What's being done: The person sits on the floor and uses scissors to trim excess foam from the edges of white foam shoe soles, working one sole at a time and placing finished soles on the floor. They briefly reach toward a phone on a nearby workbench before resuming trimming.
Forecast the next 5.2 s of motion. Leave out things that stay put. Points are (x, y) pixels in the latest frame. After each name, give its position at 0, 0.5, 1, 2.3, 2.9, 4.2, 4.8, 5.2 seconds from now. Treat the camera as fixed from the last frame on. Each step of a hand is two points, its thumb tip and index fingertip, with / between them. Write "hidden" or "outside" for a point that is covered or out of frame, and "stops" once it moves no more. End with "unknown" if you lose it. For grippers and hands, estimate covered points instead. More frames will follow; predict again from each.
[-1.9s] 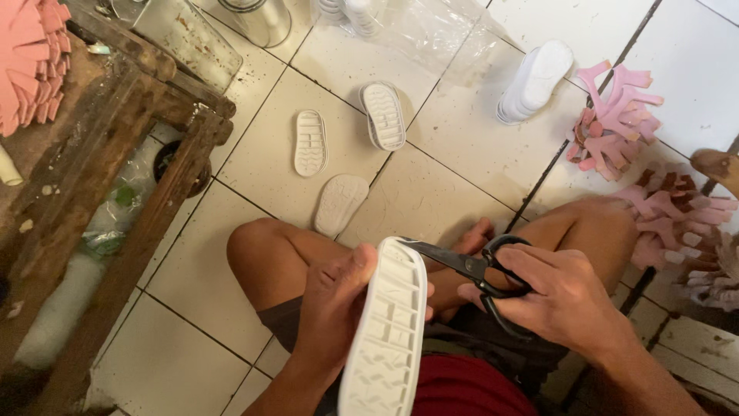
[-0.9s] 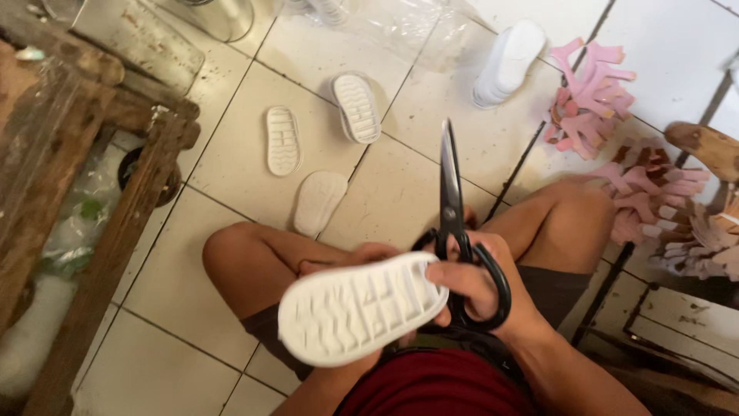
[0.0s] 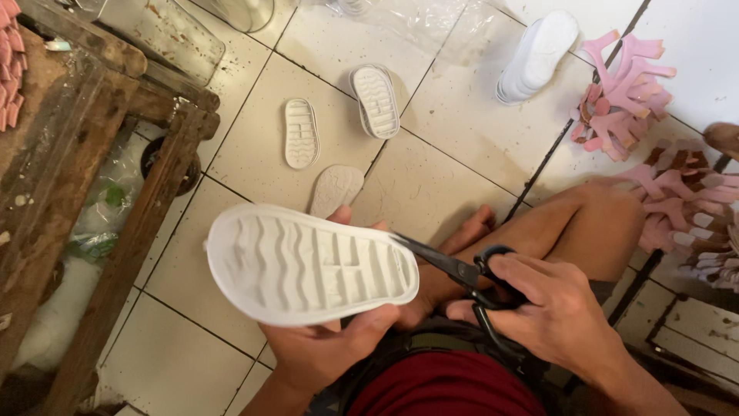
black scissors: (464, 273) (467, 274) (445, 267) (457, 262) (466, 269) (474, 269) (459, 223) (462, 273)
white foam shoe sole: (312, 266) (346, 246) (374, 281) (417, 302) (388, 332) (379, 312) (369, 297) (322, 298)
left hand: (390, 302)/(312, 209) (394, 306)/(371, 238) (397, 343)/(396, 284) (377, 305)/(374, 230) (356, 289)/(395, 254) (343, 237)/(412, 252) (429, 320)/(377, 226) (391, 312)/(376, 243)
right hand: (460, 316)/(491, 275) (463, 312)/(492, 276) (455, 299)/(471, 262) (474, 294)/(487, 256) (466, 301)/(494, 260) (474, 291)/(506, 268) (441, 271)/(449, 287) (461, 318)/(488, 271)

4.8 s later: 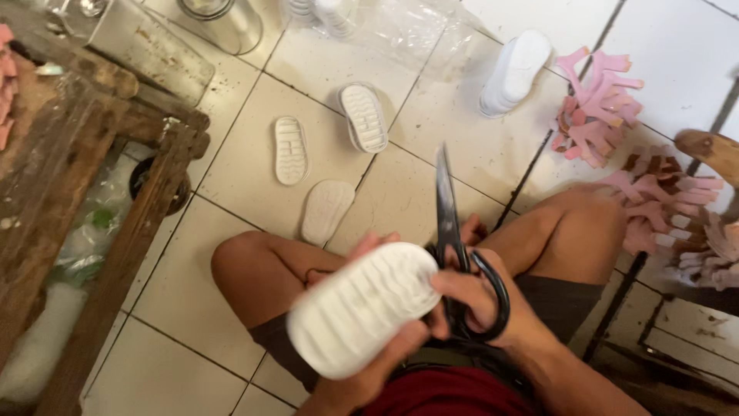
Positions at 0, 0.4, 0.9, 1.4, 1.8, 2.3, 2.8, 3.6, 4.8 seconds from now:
black scissors: (449, 231) (455, 281) (455, 278) (437, 285) (473, 272) (451, 183) (424, 247) (427, 259) (448, 259)
white foam shoe sole: (364, 309) (317, 310) (329, 305) (369, 307) (356, 273) (401, 174) (361, 112) stops
white foam shoe sole: (327, 209) (327, 209) (327, 209) (327, 209) (327, 209) (324, 204) (318, 201) (374, 271) (358, 347)
left hand: (424, 328)/(370, 236) (386, 322)/(369, 253) (382, 329)/(354, 255) (396, 360)/(393, 269) (346, 255)/(364, 246) (354, 198)/(332, 178) (321, 187)/(299, 157) (340, 264)/(335, 208) (350, 265)/(396, 296)
right hand: (434, 279)/(442, 295) (456, 326)/(480, 277) (455, 314)/(486, 274) (449, 312)/(463, 272) (459, 291)/(465, 277) (418, 186)/(411, 189) (402, 257)/(415, 259) (439, 286)/(448, 262) (452, 291)/(470, 253)

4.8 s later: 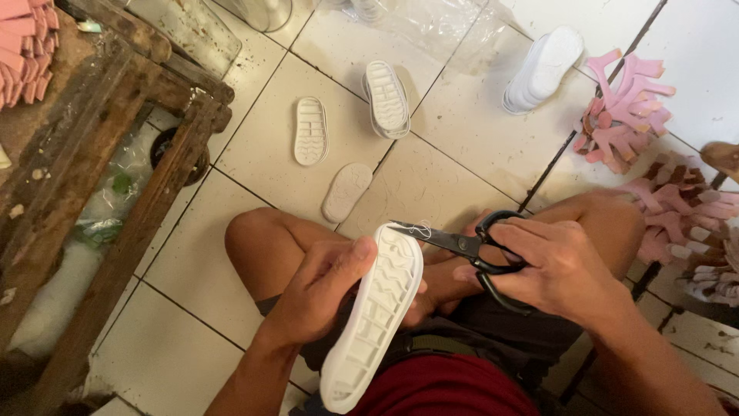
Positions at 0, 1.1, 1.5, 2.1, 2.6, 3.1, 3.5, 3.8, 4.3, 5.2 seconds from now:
black scissors: (464, 245) (464, 220) (453, 224) (468, 261) (440, 260) (491, 214) (471, 271) (455, 270) (444, 261) (459, 264)
white foam shoe sole: (373, 317) (388, 296) (356, 241) (337, 247) (384, 265) (410, 231) (381, 240) (399, 261) (404, 277) (331, 326)
left hand: (369, 239)/(410, 275) (416, 241)/(460, 258) (405, 279)/(381, 205) (384, 301)/(346, 207) (419, 338)/(415, 296) (380, 236)/(374, 183) (315, 220)/(327, 165) (357, 253)/(356, 188) (365, 272)/(362, 215) (347, 244)/(397, 278)
right hand: (465, 276)/(487, 241) (447, 267)/(452, 267) (445, 270)/(447, 269) (462, 303)/(494, 259) (457, 290)/(467, 254) (456, 263)/(458, 265) (460, 309)/(465, 277) (457, 305)/(477, 271) (463, 289)/(473, 260) (480, 286)/(484, 254)

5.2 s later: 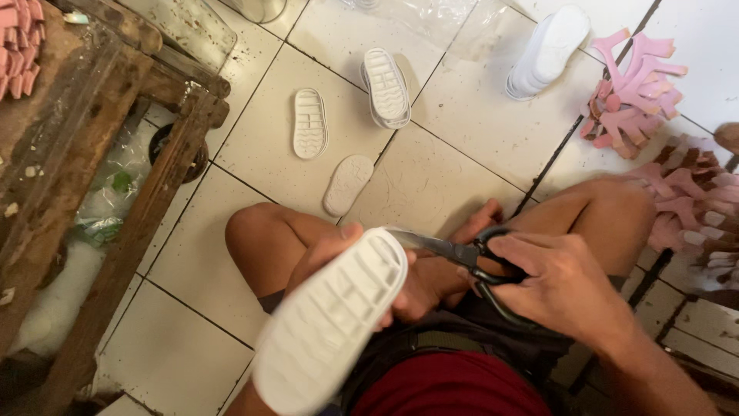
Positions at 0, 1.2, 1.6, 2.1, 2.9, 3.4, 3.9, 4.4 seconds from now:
black scissors: (463, 254) (457, 278) (462, 285) (435, 269) (426, 135) (439, 217) (448, 220) (442, 262)
white foam shoe sole: (333, 320) (337, 306) (367, 271) (376, 270) (388, 87) stops
white foam shoe sole: (308, 122) (308, 122) (308, 122) (308, 122) (308, 122) (313, 116) (386, 237) (376, 246)
left hand: (347, 236)/(399, 270) (402, 291)/(371, 238) (413, 315)/(395, 249) (383, 316)/(400, 270) (359, 167)/(347, 150) (335, 115)/(312, 98) (349, 224)/(345, 185) (337, 236)/(332, 192)
right hand: (485, 277)/(489, 243) (452, 313)/(482, 280) (459, 315)/(482, 283) (444, 294)/(457, 274) (403, 126)/(398, 149) (420, 224)/(418, 224) (436, 255)/(433, 255) (445, 288)/(457, 260)

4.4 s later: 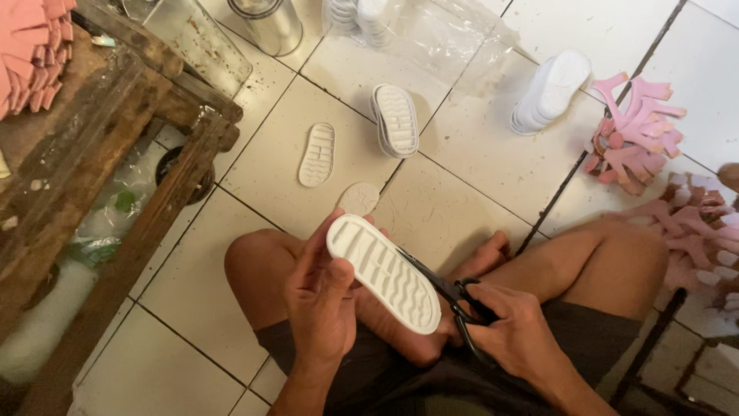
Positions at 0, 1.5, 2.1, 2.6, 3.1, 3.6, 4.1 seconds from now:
black scissors: (450, 294) (459, 294) (457, 295) (458, 301) (459, 227) (451, 216) (445, 270)
white foam shoe sole: (383, 274) (389, 353) (372, 359) (340, 354) (385, 306) (386, 279) (325, 277)
left hand: (344, 261)/(341, 216) (359, 288)/(402, 296) (365, 275)/(394, 325) (353, 275)/(395, 308) (383, 273)/(418, 273) (396, 264)/(405, 236) (372, 304)/(344, 245)
right hand: (453, 322)/(465, 292) (462, 320)/(489, 301) (461, 324)/(481, 290) (462, 335)/(480, 310) (443, 273)/(435, 274) (439, 262)/(432, 254) (441, 301)/(440, 293)

